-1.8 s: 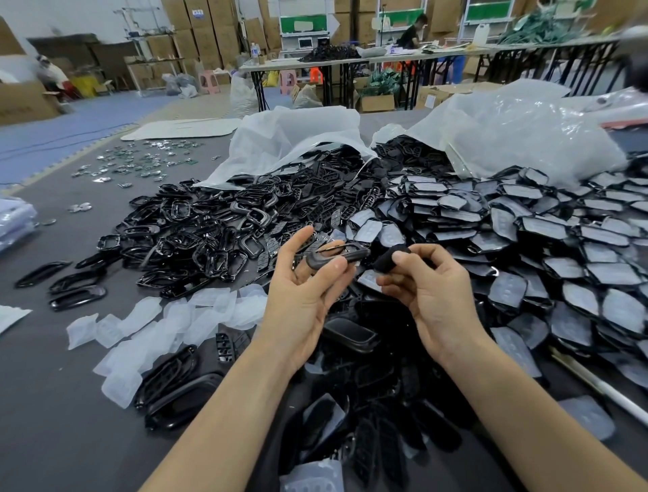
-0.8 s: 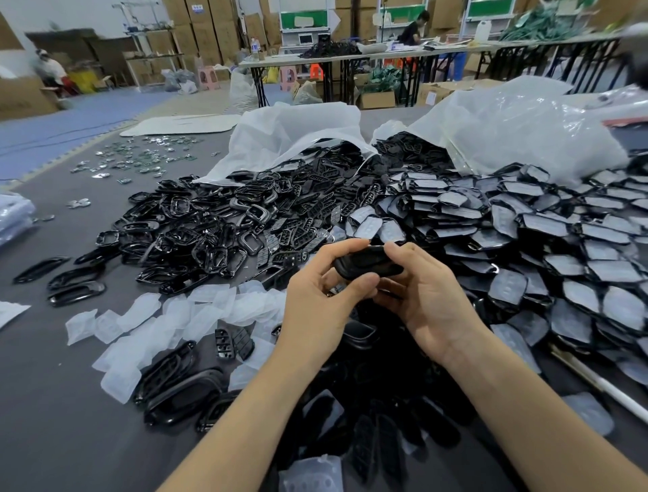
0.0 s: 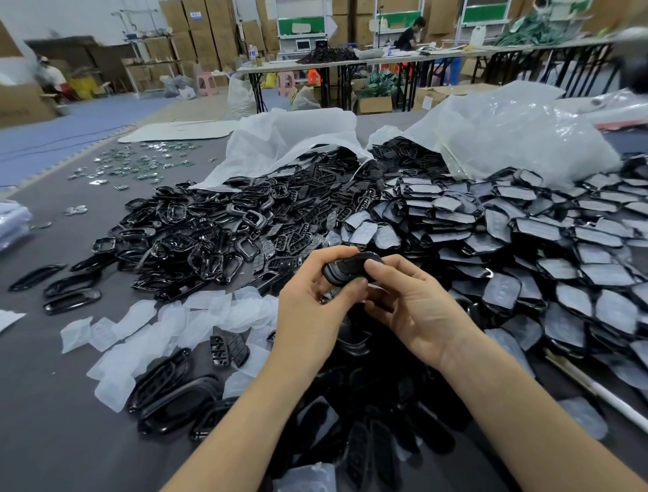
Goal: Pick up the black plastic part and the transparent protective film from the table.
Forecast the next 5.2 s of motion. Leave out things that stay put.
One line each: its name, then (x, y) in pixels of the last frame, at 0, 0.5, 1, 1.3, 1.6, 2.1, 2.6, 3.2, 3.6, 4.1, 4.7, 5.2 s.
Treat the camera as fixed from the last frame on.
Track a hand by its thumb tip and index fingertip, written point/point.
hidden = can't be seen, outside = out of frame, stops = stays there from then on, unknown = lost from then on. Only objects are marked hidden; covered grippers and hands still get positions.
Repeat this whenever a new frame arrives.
glossy black key fob frame: (350, 269) (349, 269) (349, 267) (348, 270) (346, 272) (358, 272) (365, 276) (363, 281) (360, 281) (353, 283) (205, 250) (221, 253)
black button insert: (351, 266) (351, 266) (350, 265) (348, 268) (347, 270) (356, 273) (365, 276) (363, 281) (360, 281) (353, 283) (205, 248) (221, 251)
left hand: (363, 283)/(363, 253) (347, 274)/(349, 254) (350, 275)/(351, 262) (348, 279)/(352, 259) (349, 281)/(352, 261) (356, 281)/(364, 264) (349, 289)/(368, 269) (355, 290)/(361, 280) (352, 288)/(356, 280) (349, 289)/(359, 267) (201, 255)/(191, 247) (221, 253)/(208, 243)
right hand: (367, 267)/(380, 274) (351, 282)/(359, 280) (360, 272)/(361, 271) (358, 276)/(367, 264) (356, 277)/(359, 271) (376, 260)/(362, 253) (371, 268)/(376, 239) (363, 275)/(365, 272) (369, 272)/(364, 267) (366, 272)/(356, 268) (291, 304)/(270, 292) (258, 312)/(255, 308)

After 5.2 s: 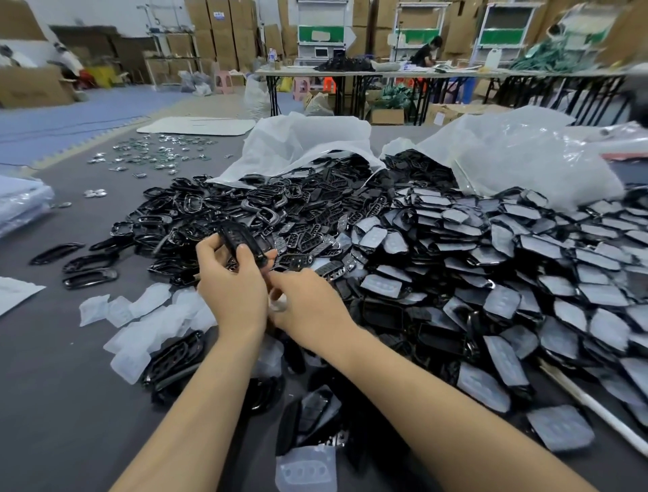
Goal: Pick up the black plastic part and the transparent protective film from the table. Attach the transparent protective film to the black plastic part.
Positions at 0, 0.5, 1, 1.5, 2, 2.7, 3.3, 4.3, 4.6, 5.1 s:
glossy black key fob frame: (241, 243) (241, 246) (271, 245) (283, 250) (289, 252) (278, 245) (337, 268) (338, 274) (337, 275) (342, 277)
black button insert: (241, 241) (241, 244) (272, 243) (284, 247) (289, 249) (279, 242) (337, 265) (339, 270) (337, 271) (343, 273)
translucent protective film: (277, 300) (279, 288) (310, 286) (327, 285) (332, 296) (368, 286) (376, 268) (377, 247) (368, 247) (382, 259)
translucent protective film: hidden hidden (302, 308) (311, 354) stops
left hand: (241, 243)/(229, 233) (239, 246)/(233, 236) (268, 247)/(267, 235) (282, 248)/(286, 238) (288, 253)/(293, 243) (275, 243)/(280, 232) (337, 265)/(332, 259) (339, 272)/(340, 257) (337, 271)/(338, 258) (342, 273)/(343, 262)
right hand: (270, 303)/(268, 298) (294, 274)/(290, 279) (318, 290)/(330, 296) (337, 280)/(332, 281) (342, 287)/(334, 290) (370, 288)/(356, 272) (373, 257)/(376, 257) (368, 264)/(378, 259) (361, 265)/(364, 239) (380, 247)/(385, 249)

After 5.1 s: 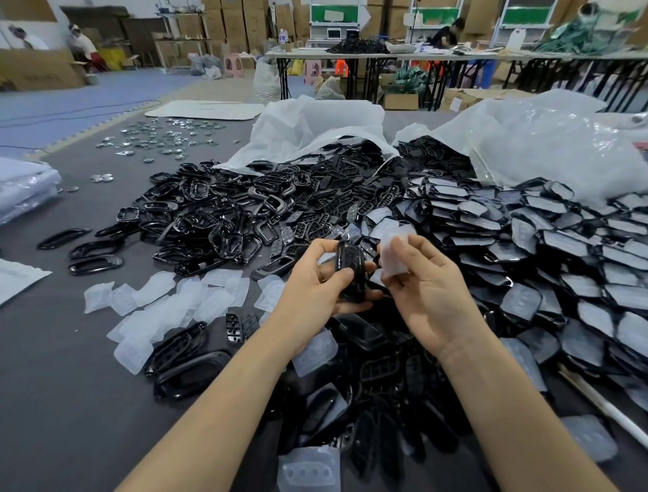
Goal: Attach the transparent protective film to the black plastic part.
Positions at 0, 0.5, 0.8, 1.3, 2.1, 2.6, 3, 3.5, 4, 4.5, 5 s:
glossy black key fob frame: (350, 271) (350, 266) (355, 253) (359, 253) (362, 245) (365, 254) (374, 271) (361, 265) (357, 263) (356, 257) (353, 256)
translucent protective film: (394, 254) (370, 276) (363, 276) (363, 268) (358, 259) (371, 269) (378, 278) (367, 276) (366, 269) (367, 277) (366, 271)
left hand: (350, 267)/(352, 255) (356, 272)/(357, 258) (360, 257)/(362, 247) (363, 258)/(362, 239) (360, 249)/(357, 229) (365, 260)/(371, 234) (379, 275)/(389, 256) (365, 269)/(378, 251) (363, 271)/(372, 254) (363, 266)/(372, 249) (358, 260)/(364, 239)
right hand: (392, 241)/(397, 243) (365, 261)/(369, 255) (362, 258)/(366, 257) (371, 250)/(378, 247) (372, 250)/(377, 274) (381, 248)/(392, 247) (379, 272)/(386, 256) (374, 263)/(367, 253) (372, 268)/(362, 246) (372, 268)/(369, 262) (374, 259)/(370, 254)

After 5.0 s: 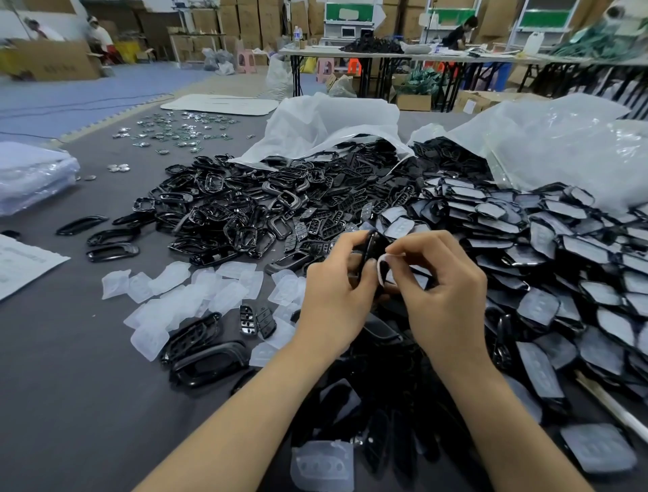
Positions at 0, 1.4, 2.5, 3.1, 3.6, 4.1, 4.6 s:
glossy black key fob frame: (371, 254) (384, 259) (388, 280) (386, 286) (383, 286) (383, 286) (384, 272)
translucent protective film: (383, 269) (386, 268) (391, 284) (388, 287) (389, 288) (385, 288) (387, 272)
left hand: (375, 257)/(382, 237) (374, 271)/(395, 233) (397, 275)/(415, 266) (390, 261)/(399, 281) (380, 274)/(402, 270) (376, 276)/(394, 278) (372, 261)/(391, 260)
right hand: (391, 257)/(388, 252) (398, 253)/(414, 257) (395, 272)/(392, 264) (396, 279)/(399, 263) (395, 275)/(396, 269) (390, 274)/(393, 270) (402, 255)/(402, 257)

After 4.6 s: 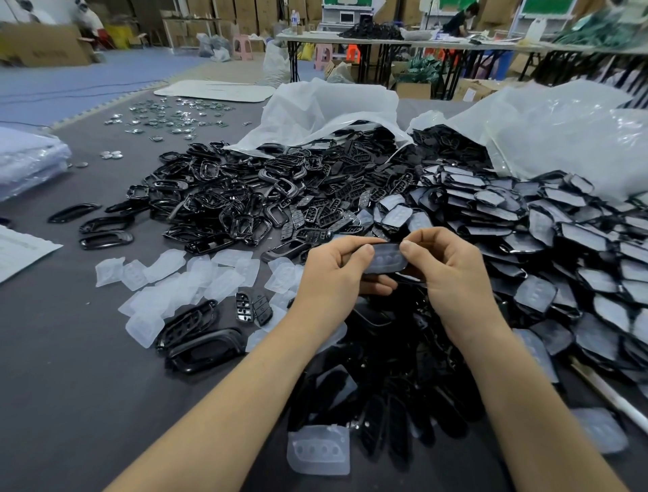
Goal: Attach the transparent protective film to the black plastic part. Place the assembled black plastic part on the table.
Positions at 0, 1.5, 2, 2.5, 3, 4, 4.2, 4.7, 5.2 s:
glossy black key fob frame: (381, 259) (377, 261) (380, 262) (381, 263) (378, 254) (409, 247) (407, 246) (408, 261) hidden
translucent protective film: (384, 259) (382, 262) (384, 263) (387, 265) (382, 254) (410, 247) (408, 246) (409, 261) hidden
left hand: (369, 248)/(388, 246) (373, 243)/(379, 257) (375, 251)/(386, 252) (378, 249)/(393, 250) (370, 242)/(383, 242) (392, 265)/(404, 218) (396, 264)/(395, 207) (396, 280)/(409, 227) (319, 262)/(309, 240)
right hand: (399, 242)/(399, 244) (406, 229)/(384, 251) (394, 246)/(390, 255) (388, 249)/(388, 253) (391, 257)/(381, 238) (428, 236)/(413, 231) (427, 233)/(413, 229) (425, 247)/(422, 246) (568, 251)/(556, 250)

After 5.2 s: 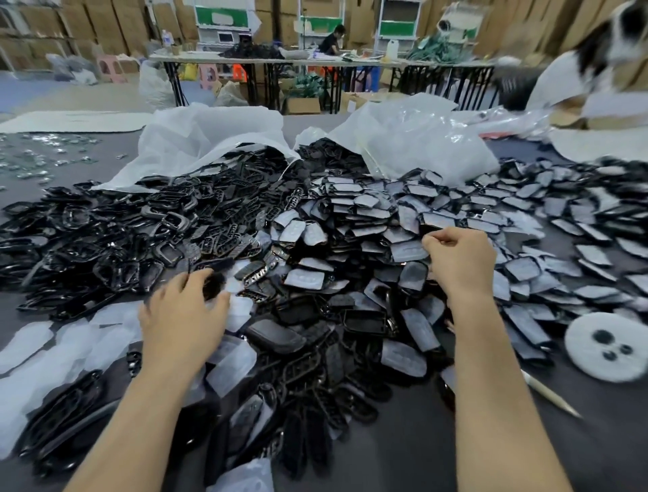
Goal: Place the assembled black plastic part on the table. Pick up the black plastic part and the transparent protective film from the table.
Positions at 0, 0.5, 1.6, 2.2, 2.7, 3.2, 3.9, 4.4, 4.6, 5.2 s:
glossy black key fob frame: hidden hidden (267, 285) (272, 289) (289, 281) (268, 288) (247, 256) (256, 259) (257, 260) (269, 266)
black button insert: hidden hidden hidden (266, 262) (276, 263) (244, 274) (303, 242) (297, 251) stops
left hand: (222, 294)/(208, 274) (200, 274)/(206, 270) (214, 285)/(202, 295) (257, 270)/(266, 258) (277, 281)/(287, 274) (252, 280)/(261, 263) (244, 271)/(233, 238) (250, 272)/(245, 243) (249, 270)/(246, 245) (259, 270)/(264, 250)
right hand: (429, 236)/(422, 237) (457, 228)/(454, 226) (278, 266)/(272, 267) (275, 279)/(266, 269) (279, 265)/(281, 261) (287, 298)/(248, 287) (306, 253)/(309, 234) (298, 257)/(300, 239) stops

